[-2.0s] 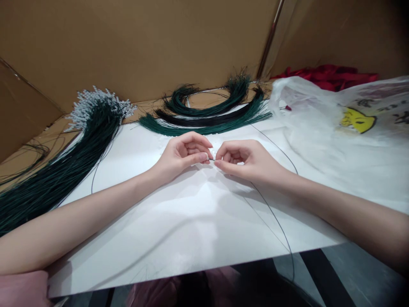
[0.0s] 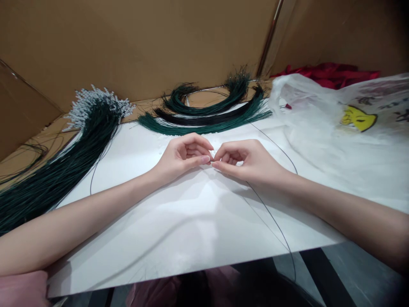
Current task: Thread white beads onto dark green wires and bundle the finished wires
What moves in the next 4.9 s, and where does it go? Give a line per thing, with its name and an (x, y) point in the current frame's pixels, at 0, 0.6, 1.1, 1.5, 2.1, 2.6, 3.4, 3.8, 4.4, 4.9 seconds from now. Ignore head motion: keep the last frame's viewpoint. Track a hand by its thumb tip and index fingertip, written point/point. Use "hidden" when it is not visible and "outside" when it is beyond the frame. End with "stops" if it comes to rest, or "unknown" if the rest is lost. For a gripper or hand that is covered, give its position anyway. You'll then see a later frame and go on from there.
small white bead: hidden hidden hidden hidden (204, 154) (209, 152) (211, 162) stops
left hand: (213, 161)/(211, 151) (212, 158)/(212, 150) (212, 159)/(211, 150) (205, 146)/(205, 146) (203, 152)/(200, 153) (207, 151)/(205, 152) (213, 164)/(210, 148) stops
right hand: (214, 166)/(218, 168) (211, 167)/(215, 160) (210, 176)/(217, 161) (216, 166)/(219, 168) (220, 164)/(221, 167) (220, 165)/(220, 168) (219, 166)/(221, 170) stops

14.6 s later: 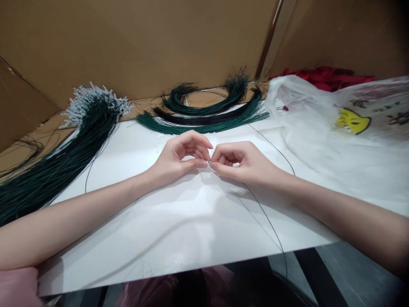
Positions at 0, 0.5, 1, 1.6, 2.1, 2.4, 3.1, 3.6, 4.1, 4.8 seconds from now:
left hand: (210, 167)/(210, 149) (211, 161)/(208, 149) (211, 162)/(208, 148) (210, 161)/(206, 148) (207, 156)/(203, 142) (210, 160)/(207, 146) (209, 158)/(207, 145) (210, 158)/(208, 145) (209, 155)/(209, 145) (206, 145)/(207, 147)
right hand: (212, 169)/(218, 172) (207, 170)/(218, 159) (214, 142)/(215, 158) (209, 163)/(213, 164) (208, 162)/(213, 164) (207, 162)/(214, 167) (210, 161)/(212, 167) (208, 160)/(213, 166) (209, 161)/(212, 167) (211, 162)/(213, 167)

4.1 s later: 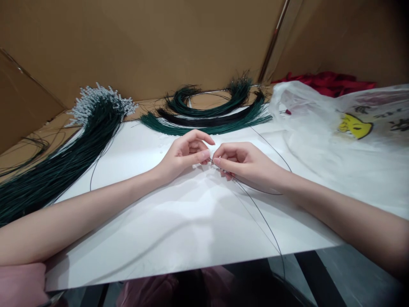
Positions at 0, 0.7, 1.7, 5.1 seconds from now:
left hand: (213, 157)/(213, 147) (211, 147)/(212, 148) (216, 152)/(206, 170) unknown
right hand: (213, 163)/(216, 169) (215, 163)/(217, 168) (209, 165)/(218, 166) (84, 97)/(87, 92)

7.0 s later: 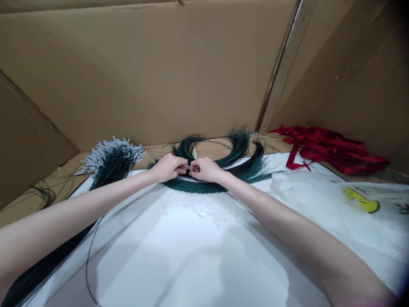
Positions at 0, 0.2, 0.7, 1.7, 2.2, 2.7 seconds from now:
left hand: (184, 170)/(183, 173) (183, 169)/(182, 172) (185, 183)/(184, 183) (181, 174)/(180, 176) (183, 171)/(183, 173) (176, 180)/(178, 183)
right hand: (190, 174)/(191, 170) (188, 173)/(190, 173) (193, 180)/(195, 183) (194, 180)/(196, 181) (192, 173)/(194, 182) (199, 179)/(203, 186)

